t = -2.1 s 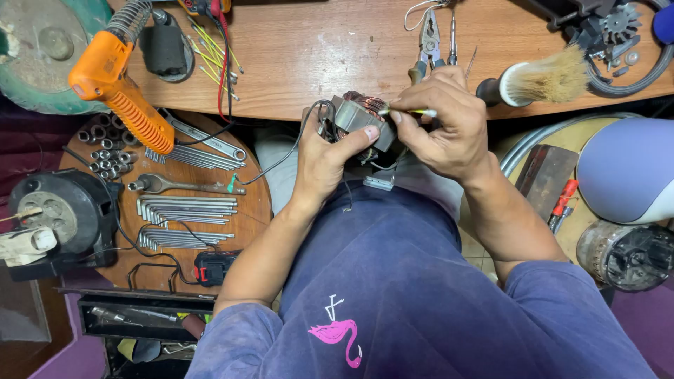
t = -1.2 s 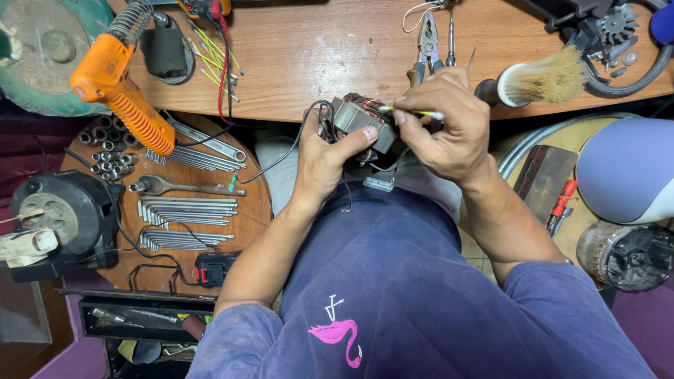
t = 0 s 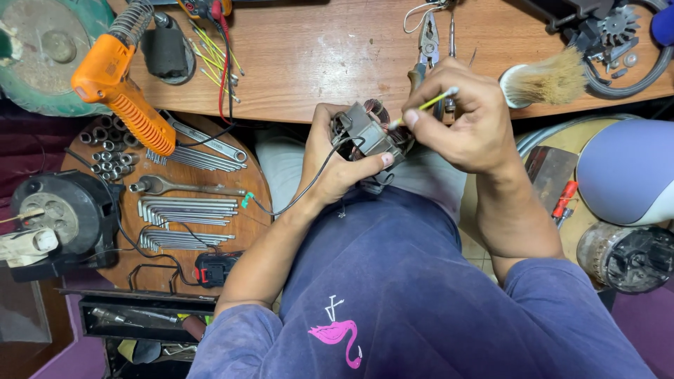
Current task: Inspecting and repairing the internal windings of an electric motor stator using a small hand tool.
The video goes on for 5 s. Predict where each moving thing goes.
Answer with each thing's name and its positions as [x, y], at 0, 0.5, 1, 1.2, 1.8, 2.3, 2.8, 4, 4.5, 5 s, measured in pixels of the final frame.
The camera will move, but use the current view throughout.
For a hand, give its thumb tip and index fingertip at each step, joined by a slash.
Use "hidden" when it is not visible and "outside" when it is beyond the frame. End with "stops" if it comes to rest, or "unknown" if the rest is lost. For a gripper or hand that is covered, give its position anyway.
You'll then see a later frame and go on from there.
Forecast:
motor stator with copper windings: [369, 138] [370, 138] [367, 137] [367, 137] [365, 133] [353, 125] [343, 113] [350, 113] stops
yellow cotton swab: [424, 106] [427, 105] [428, 115] [425, 115] [426, 117] [416, 103] [397, 99] [388, 115] [382, 104] [377, 100]
left hand: [389, 158]/[353, 117] [388, 161]/[356, 117] [377, 156]/[356, 119] [376, 155]/[355, 119] [378, 152]/[362, 112] [362, 128]/[352, 106] [360, 113]/[341, 107] [365, 118]/[342, 105] [365, 123]/[338, 104] [365, 124]/[338, 106]
right hand: [407, 109]/[411, 111] [409, 109]/[411, 105] [408, 119]/[413, 122] [406, 118]/[414, 119] [407, 121]/[417, 120] [401, 104]/[407, 106] [386, 99]/[384, 90] [379, 110]/[382, 114] [379, 101]/[383, 105] [378, 100]/[388, 110]

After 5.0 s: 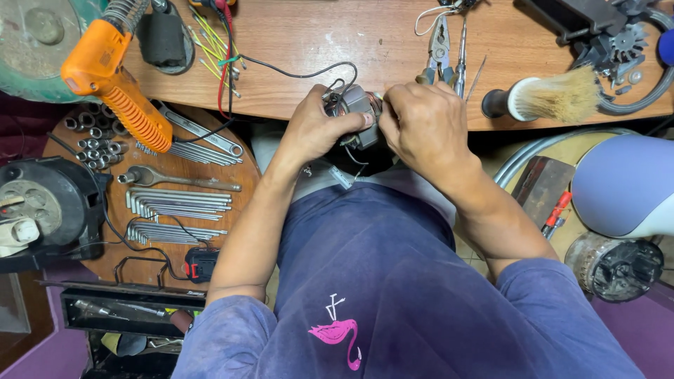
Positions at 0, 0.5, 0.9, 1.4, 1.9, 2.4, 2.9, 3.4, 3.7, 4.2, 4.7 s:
yellow cotton swab: [382, 100] [383, 104] [410, 100] [400, 113] [389, 110] [381, 100] [383, 102] [407, 108] [394, 117] [397, 133] [393, 129]
left hand: [369, 124]/[341, 104] [369, 124]/[341, 102] [370, 123]/[342, 102] [370, 122]/[342, 103] [370, 122]/[342, 103] [371, 121]/[343, 102] [370, 122]/[342, 104] [376, 117]/[353, 105] [381, 112]/[356, 105] [380, 111]/[356, 106] [387, 110]/[361, 104]
right hand: [383, 100]/[393, 111] [386, 104]/[400, 117] [407, 97]/[410, 102] [394, 109]/[398, 114] [385, 109]/[393, 115] [377, 100]/[387, 104] [381, 104]/[394, 110] [399, 103]/[399, 107] [384, 114]/[384, 115] [384, 125]/[392, 132] [384, 123]/[386, 127]

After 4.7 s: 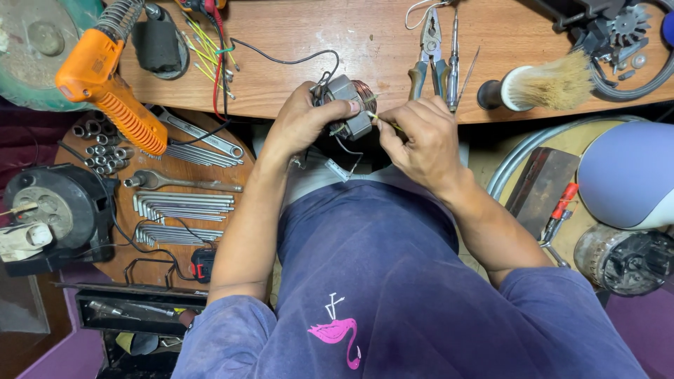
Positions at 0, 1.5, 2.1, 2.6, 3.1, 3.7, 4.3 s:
yellow cotton swab: [390, 123] [393, 115] [392, 118] [395, 108] [406, 119] [400, 110] [393, 112]
right hand: [380, 118]/[383, 122] [382, 107]/[386, 114] [378, 109]/[390, 120] [384, 103]/[390, 110] [390, 118]/[391, 118] [386, 103]/[386, 111] [381, 105]/[390, 115]

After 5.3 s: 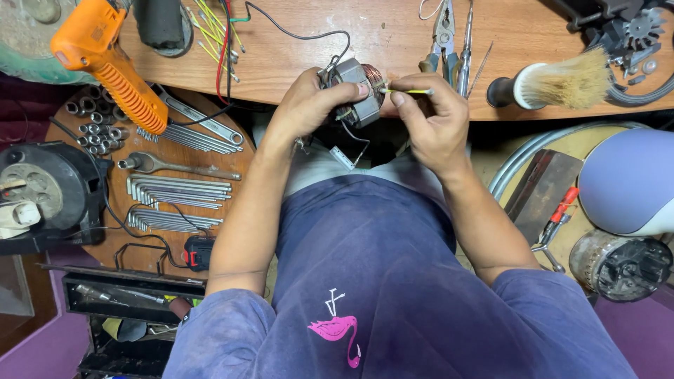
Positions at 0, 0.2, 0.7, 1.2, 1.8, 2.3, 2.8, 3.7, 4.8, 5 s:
motor stator with copper windings: [357, 92] [356, 91] [358, 93] [354, 94] [372, 97] [376, 106] [376, 104] [372, 102] [377, 108] [375, 108]
yellow cotton swab: [406, 91] [401, 88] [405, 90] [400, 84] [437, 104] [434, 118] [433, 115] [432, 116] [436, 120] [437, 120]
left hand: [364, 90]/[372, 86] [364, 90]/[374, 83] [365, 93]/[365, 93] [393, 90]/[366, 93] [383, 98]/[372, 76] [385, 110]/[367, 88] [391, 111]/[362, 81] [386, 121]/[354, 91] [382, 114]/[363, 93] [382, 112]/[366, 92]
right hand: [398, 93]/[397, 85] [390, 87]/[395, 83] [395, 89]/[398, 92] [389, 82]/[387, 83] [422, 104]/[433, 96] [416, 109]/[421, 104] [418, 106]/[422, 101] [418, 103]/[419, 109] [423, 106]/[423, 114] [426, 106]/[426, 113]

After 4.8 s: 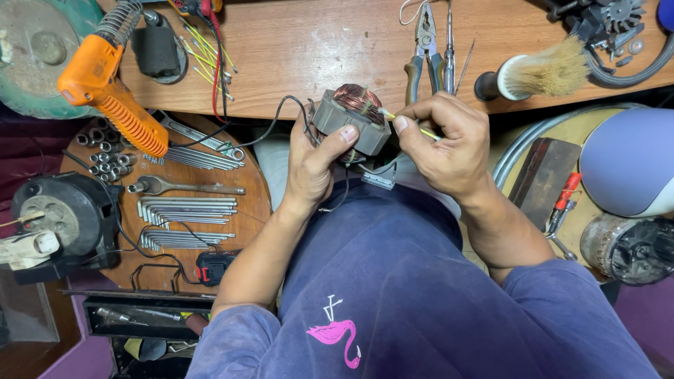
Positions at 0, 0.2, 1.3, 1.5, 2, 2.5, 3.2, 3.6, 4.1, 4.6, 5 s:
motor stator with copper windings: [353, 120] [351, 121] [353, 120] [351, 121] [351, 124] [358, 130] [356, 132] [358, 135] [360, 138] stops
yellow cotton swab: [411, 126] [412, 126] [405, 126] [408, 126] [407, 127] [413, 128] [409, 136] [411, 131] [411, 131] [412, 141] [413, 136]
left hand: [357, 126]/[340, 108] [357, 124]/[342, 106] [360, 125]/[342, 108] [359, 126]/[343, 107] [359, 127]/[346, 106] [362, 133]/[359, 107] [356, 130]/[359, 112] [355, 131]/[361, 114] [361, 130]/[371, 118] [363, 129]/[372, 123] [360, 130]/[368, 126]
right hand: [397, 114]/[398, 122] [399, 114]/[401, 120] [391, 115]/[394, 123] [393, 115]/[396, 122] [393, 127]/[399, 124] [393, 130]/[401, 127] [392, 137]/[396, 136] [391, 132]/[396, 131] [394, 130]/[397, 130] [394, 140]/[397, 140] [391, 135]/[395, 137]

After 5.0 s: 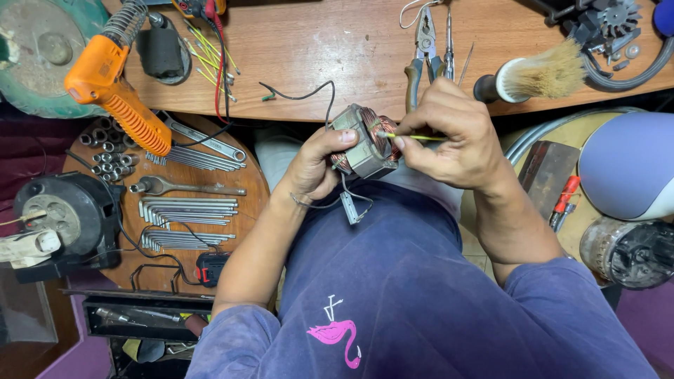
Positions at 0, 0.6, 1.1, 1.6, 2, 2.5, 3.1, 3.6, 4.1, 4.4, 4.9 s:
yellow cotton swab: [416, 137] [415, 139] [412, 136] [415, 132] [412, 139] [408, 145] [404, 134] [401, 138] [401, 144] [398, 147] [390, 140]
left hand: [363, 130]/[371, 127] [366, 133]/[374, 125] [370, 145]/[361, 116] [380, 166]/[371, 123] [382, 168]/[377, 127] [380, 161]/[365, 122] [377, 157]/[352, 112] [374, 152]/[346, 110] [376, 151]/[345, 111] [376, 148]/[342, 113] [379, 146]/[337, 104]
right hand: [394, 136]/[397, 138] [400, 136]/[402, 139] [398, 133]/[403, 138] [396, 129]/[404, 125] [403, 135]/[409, 138] [401, 144]/[407, 141] [400, 130]/[410, 132] [402, 133]/[407, 136] [392, 139]/[407, 136] [389, 137]/[413, 145] [385, 135]/[407, 148]

